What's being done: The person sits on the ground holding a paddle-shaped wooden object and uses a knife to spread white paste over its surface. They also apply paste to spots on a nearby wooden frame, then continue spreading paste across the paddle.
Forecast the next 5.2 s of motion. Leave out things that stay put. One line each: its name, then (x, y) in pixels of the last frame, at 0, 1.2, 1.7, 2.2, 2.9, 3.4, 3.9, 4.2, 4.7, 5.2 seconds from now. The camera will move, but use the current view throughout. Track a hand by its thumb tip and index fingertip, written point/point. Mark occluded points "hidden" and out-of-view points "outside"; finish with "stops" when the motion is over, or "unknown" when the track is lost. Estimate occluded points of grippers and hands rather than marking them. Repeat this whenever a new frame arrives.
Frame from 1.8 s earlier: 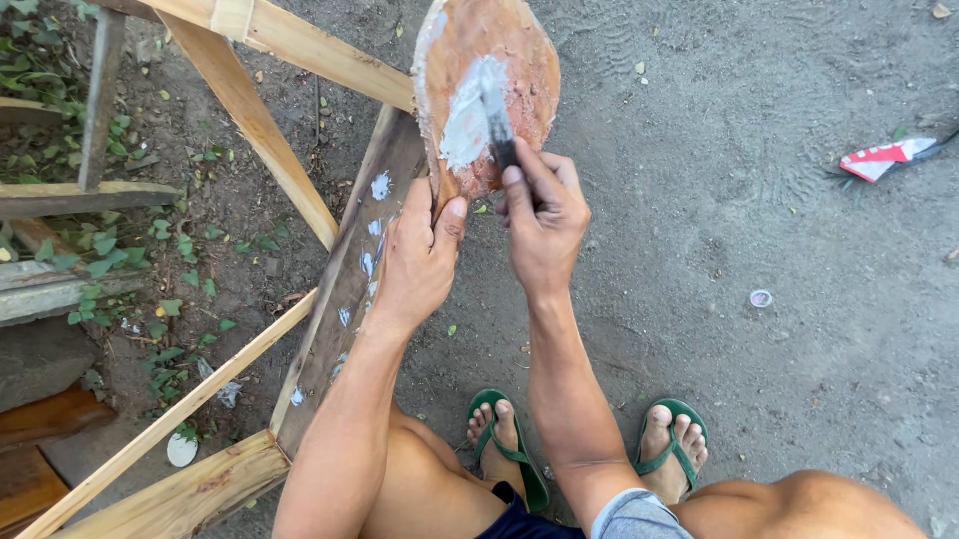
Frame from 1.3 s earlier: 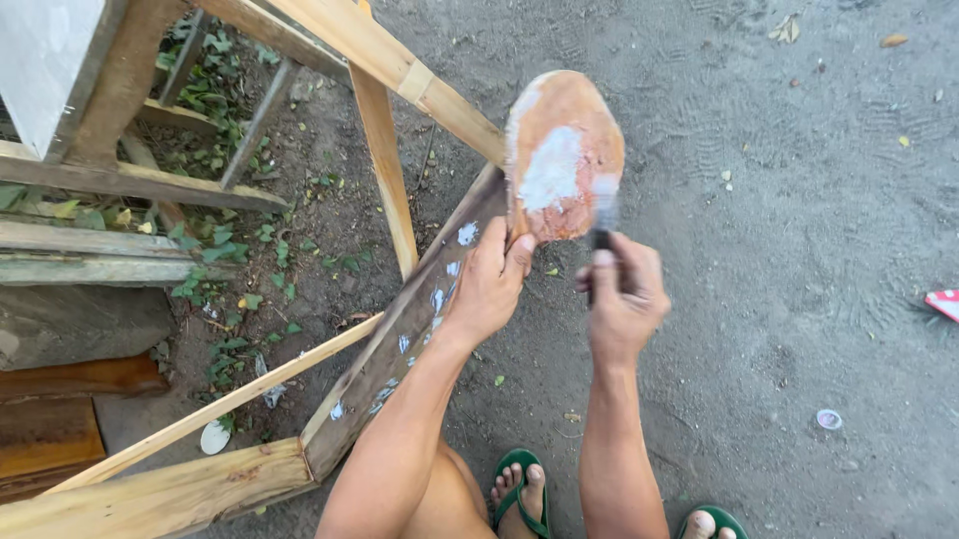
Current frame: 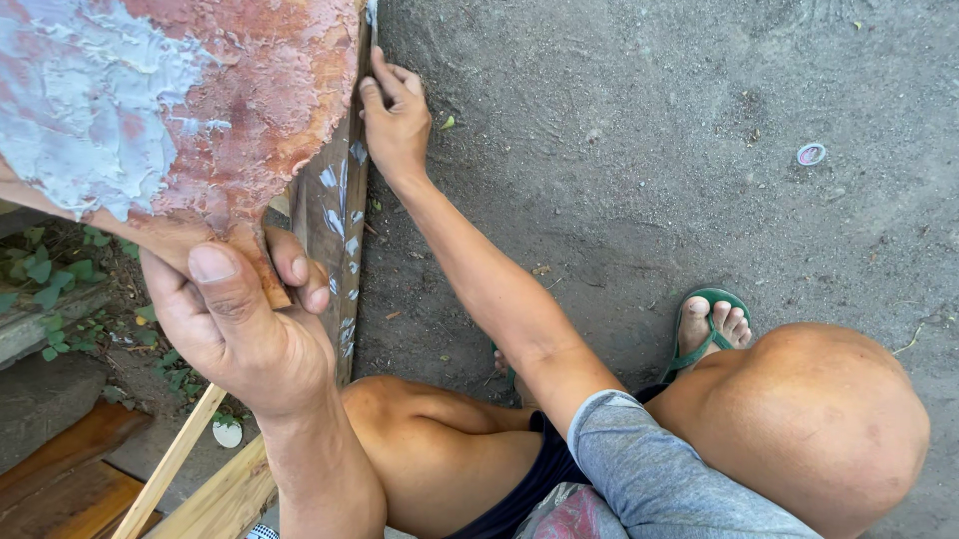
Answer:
wooden paddle with white paste: (172, 93) (243, 96) (244, 97) (252, 96) (260, 101) (264, 97) (270, 103) (282, 112) (281, 116) (281, 120)
putty knife with black handle: (372, 30) hidden hidden (408, 142) hidden hidden (400, 158) hidden hidden hidden
left hand: (201, 259)/(223, 247) (258, 256)/(265, 221) (264, 258)/(269, 219) (270, 250)/(278, 224) (269, 248)/(280, 215) (270, 252)/(281, 220) (281, 259)/(285, 233) (283, 253)/(292, 227) (277, 257)/(287, 244) (278, 260)/(285, 233)
right hand: (365, 79)/(373, 47) (366, 104)/(377, 83) (370, 118)/(373, 101) (389, 126)/(389, 111) (383, 129)/(397, 109) (354, 151)/(378, 124) (371, 149)/(375, 130) (367, 144)/(382, 120) (365, 131)/(381, 106) (383, 126)/(391, 107)

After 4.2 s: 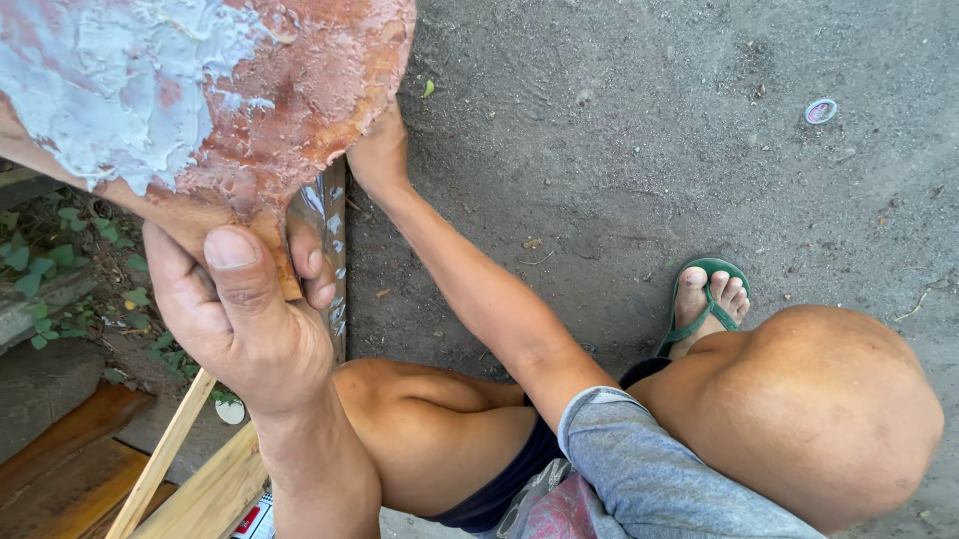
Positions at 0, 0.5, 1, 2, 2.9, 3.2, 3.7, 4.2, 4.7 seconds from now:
left hand: (218, 239)/(239, 208) (213, 243)/(236, 226) (214, 247)/(232, 214) (212, 242)/(230, 211) (210, 247)/(227, 212) (213, 252)/(237, 213) (211, 235)/(233, 205) (208, 235)/(235, 228) (211, 246)/(229, 217)
right hand: (342, 112)/(357, 84) (338, 98)/(355, 69) (358, 91)/(366, 70) (359, 94)/(365, 74) (343, 96)/(360, 66) (347, 111)/(365, 75) (390, 132)/(389, 105) (360, 141)/(359, 127) (358, 159)/(362, 137)

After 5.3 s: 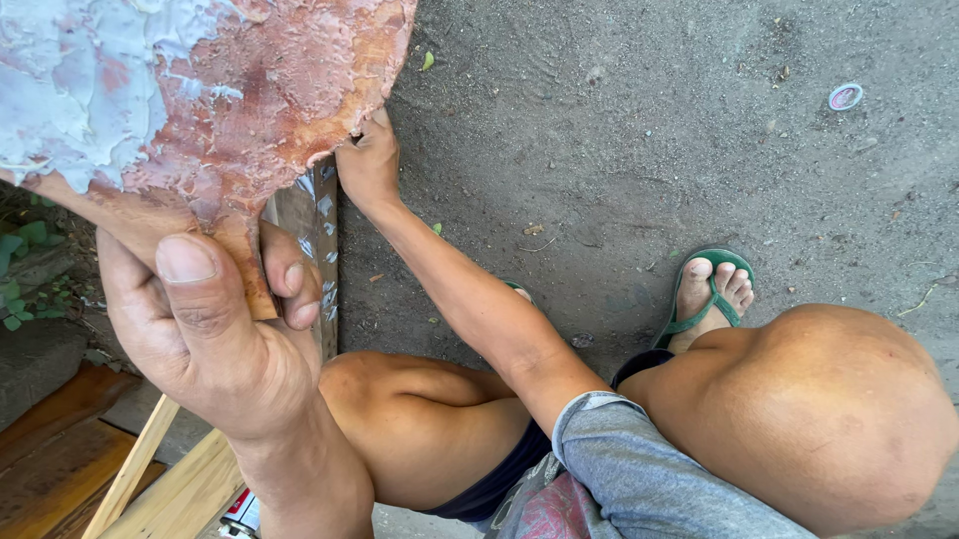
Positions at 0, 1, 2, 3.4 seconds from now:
wooden paddle with white paste: (183, 70) (185, 82) (190, 77) (185, 91)
left hand: (173, 262)/(192, 210) (179, 276)/(195, 219) (169, 262)/(210, 235) (178, 285)/(192, 226)
right hand: (338, 131)/(335, 108) (347, 124)/(343, 101) (329, 109)/(343, 79) (337, 123)/(342, 99)

